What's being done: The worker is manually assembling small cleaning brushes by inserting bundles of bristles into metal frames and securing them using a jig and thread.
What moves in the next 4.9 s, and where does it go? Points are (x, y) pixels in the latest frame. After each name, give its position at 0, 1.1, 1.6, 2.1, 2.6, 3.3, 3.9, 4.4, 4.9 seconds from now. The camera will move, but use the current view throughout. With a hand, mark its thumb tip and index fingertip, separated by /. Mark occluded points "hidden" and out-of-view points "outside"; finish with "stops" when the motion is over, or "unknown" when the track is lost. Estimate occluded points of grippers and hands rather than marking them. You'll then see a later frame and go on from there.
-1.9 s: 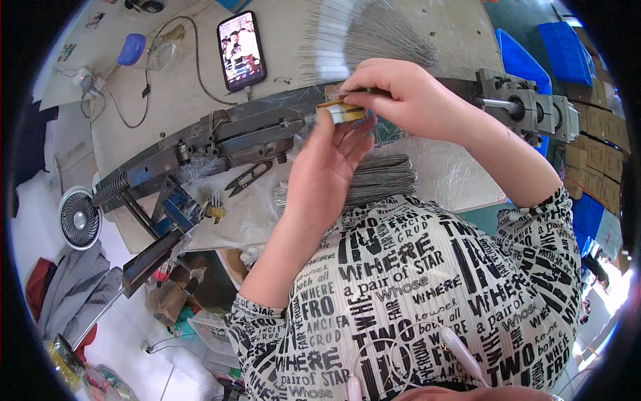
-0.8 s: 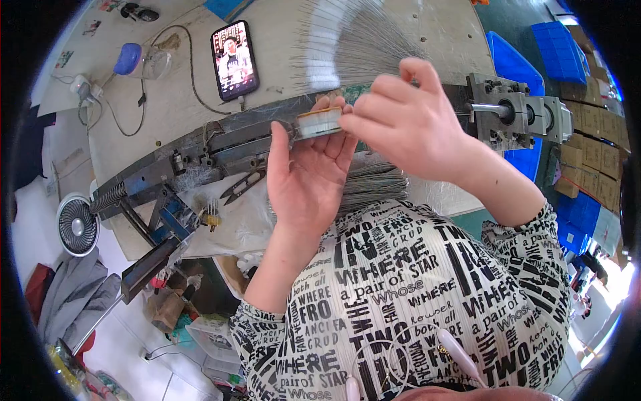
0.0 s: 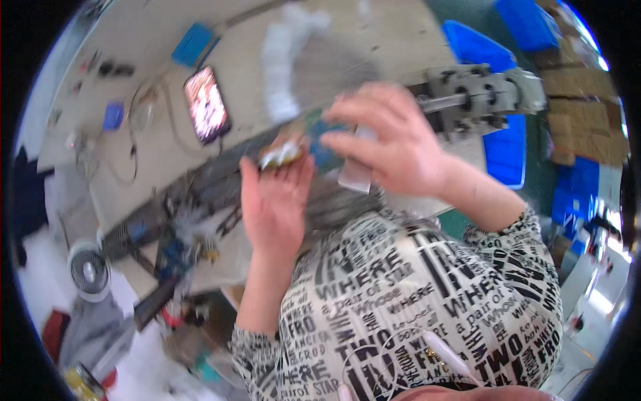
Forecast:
yellow slotted bristle holder: (280, 154) (288, 140) (288, 140) (288, 140) (288, 140) (288, 140) (288, 140) (288, 140) (330, 192)
flat metal scraper blade: (358, 165) (428, 143) (298, 184) (395, 154) (404, 26) (407, 70) (287, 170) (340, 202) (353, 167)
white wrapped jig handle: hidden (287, 189) (283, 188) (281, 198) (281, 198) (287, 198) (292, 198) (274, 195) (274, 195)
wire-stem brush with white bristles: hidden (430, 172) (354, 168) (270, 167) (374, 138) (358, 118) hidden hidden (304, 145)
small bundle of white bristles: (279, 154) (295, 150) (295, 150) (302, 134) hidden hidden hidden hidden hidden
left hand: (237, 163)/(284, 140) (209, 281)/(209, 265) (244, 240)/(267, 219) (258, 213)/(269, 198) (323, 164)/(321, 160) (305, 144)/(305, 143) (281, 192)/(289, 179) (234, 230)/(243, 223) (240, 231)/(252, 223)
right hand: (356, 155)/(331, 139) (406, 152)/(409, 145) (302, 192)/(295, 176) (401, 132)/(390, 127) (364, 34)/(345, 12) (368, 75)/(345, 48) (299, 160)/(274, 158) (326, 172)/(297, 169) (347, 166)/(329, 159)

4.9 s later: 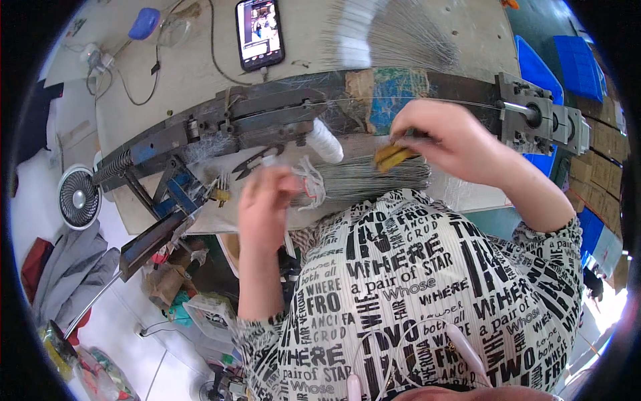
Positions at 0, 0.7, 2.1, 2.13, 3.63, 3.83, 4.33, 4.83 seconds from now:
yellow slotted bristle holder: (394, 156) (360, 59) (353, 98) (353, 98) (360, 102) stops
flat metal scraper blade: (421, 138) (403, 53) hidden hidden (428, 157) (429, 152) (542, 149) (347, 128)
white wrapped jig handle: (324, 141) (324, 141) (324, 141) (324, 141) (324, 141) (324, 141) (324, 141) (342, 140)
wire-stem brush with white bristles: hidden hidden hidden hidden hidden hidden (475, 165) (321, 150)
small bundle of white bristles: (268, 161) (436, 119) (356, 96) (357, 96) (380, 97) stops
left hand: (272, 174)/(286, 168) (419, 124)/(420, 126) (299, 97)/(361, 83) (299, 98)/(360, 83) (232, 211)/(242, 195) (182, 256)/(188, 247) (266, 202)/(262, 172) (286, 178)/(304, 175)
right hand: (413, 136)/(400, 122) (392, 68)/(379, 48) (417, 104)/(404, 94) (412, 105)/(399, 95) (420, 164)/(426, 155) (421, 161)/(429, 152) (501, 144)/(504, 140) (362, 135)/(354, 105)

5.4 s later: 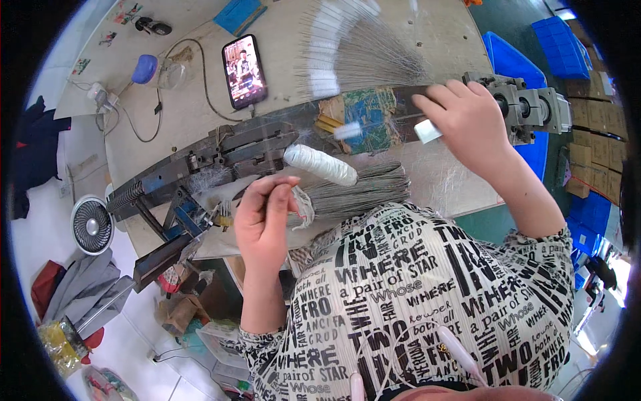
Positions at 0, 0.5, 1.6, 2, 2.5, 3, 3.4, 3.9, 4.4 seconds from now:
yellow slotted bristle holder: (330, 124) (330, 124) (330, 124) (330, 124) (371, 165) (330, 121) (328, 124) (331, 127) (324, 126)
flat metal scraper blade: (429, 130) (433, 61) (333, 144) (398, 178) (402, 138) (345, 111) (342, 100) hidden hidden
white wrapped jig handle: (320, 164) (320, 164) (327, 168) (303, 165) stops
wire-stem brush with white bristles: (379, 123) (378, 51) hidden hidden hidden hidden hidden hidden hidden
wire-stem brush with white bristles: (270, 150) hidden hidden (348, 122) stops
small bundle of white bristles: hidden hidden hidden hidden (287, 184) (328, 126) (321, 128) (329, 129) (324, 128)
left hand: (280, 188)/(287, 181) (325, 172)/(326, 165) (340, 165)/(336, 150) (251, 202)/(256, 197) (287, 191)/(299, 188) (327, 131)/(346, 136) (288, 123)/(342, 110) (283, 126)/(337, 105) (277, 129)/(328, 106)
right hand: (428, 127)/(419, 116) (425, 56)/(414, 42) (344, 135)/(321, 127) (377, 162)/(347, 148) (389, 140)/(375, 131) (357, 112)/(346, 100) (367, 102)/(352, 94) (388, 122)/(375, 114) (373, 124)/(363, 119)

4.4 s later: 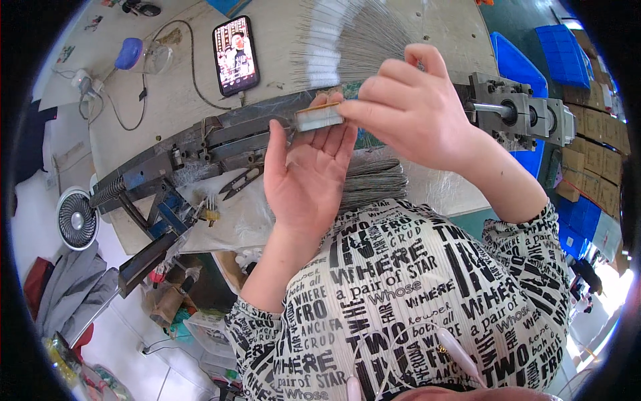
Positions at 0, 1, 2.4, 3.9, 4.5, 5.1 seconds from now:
yellow slotted bristle holder: (319, 117) (329, 120) hidden hidden hidden (359, 169)
flat metal scraper blade: hidden (406, 158) (325, 149) (324, 138) (325, 130) (375, 153)
white wrapped jig handle: (296, 160) (296, 160) (317, 155) (321, 160) (302, 151) (305, 157)
thin folded metal wire: hidden hidden hidden (446, 103) (292, 122) (351, 110)
small bundle of white bristles: (319, 119) (305, 115) (305, 115) hidden hidden hidden
left hand: (268, 120)/(324, 96) (309, 134)/(323, 123) (239, 205)/(280, 184) (264, 158)/(256, 144) (314, 159)/(302, 149) (212, 210)/(223, 203)
right hand: (373, 118)/(364, 112) (410, 168)/(403, 155) (321, 162)/(329, 163) (338, 124)/(334, 118) (331, 121)/(311, 112) (381, 148)/(370, 137)

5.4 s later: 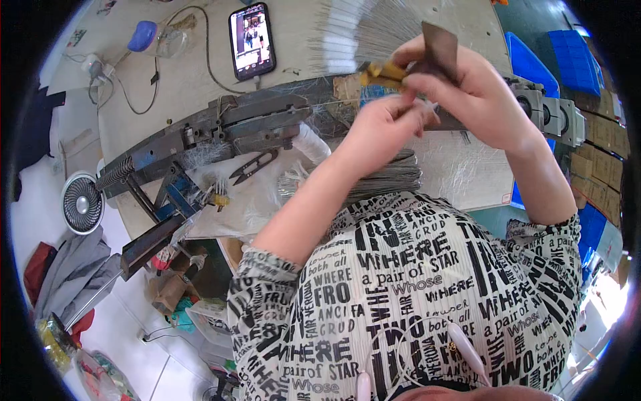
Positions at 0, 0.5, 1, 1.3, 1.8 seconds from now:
yellow slotted bristle holder: (384, 75) (353, 100) (349, 98) stops
flat metal scraper blade: (439, 52) (374, 82) hidden hidden hidden
left hand: (419, 119)/(421, 125) (340, 101)/(368, 106) (291, 100)/(356, 84) (290, 98)/(355, 85) (289, 99)/(350, 86)
right hand: (417, 84)/(400, 62) (373, 94)/(365, 82) (398, 111)/(386, 100) (407, 101)/(397, 93) (401, 100)/(390, 90)

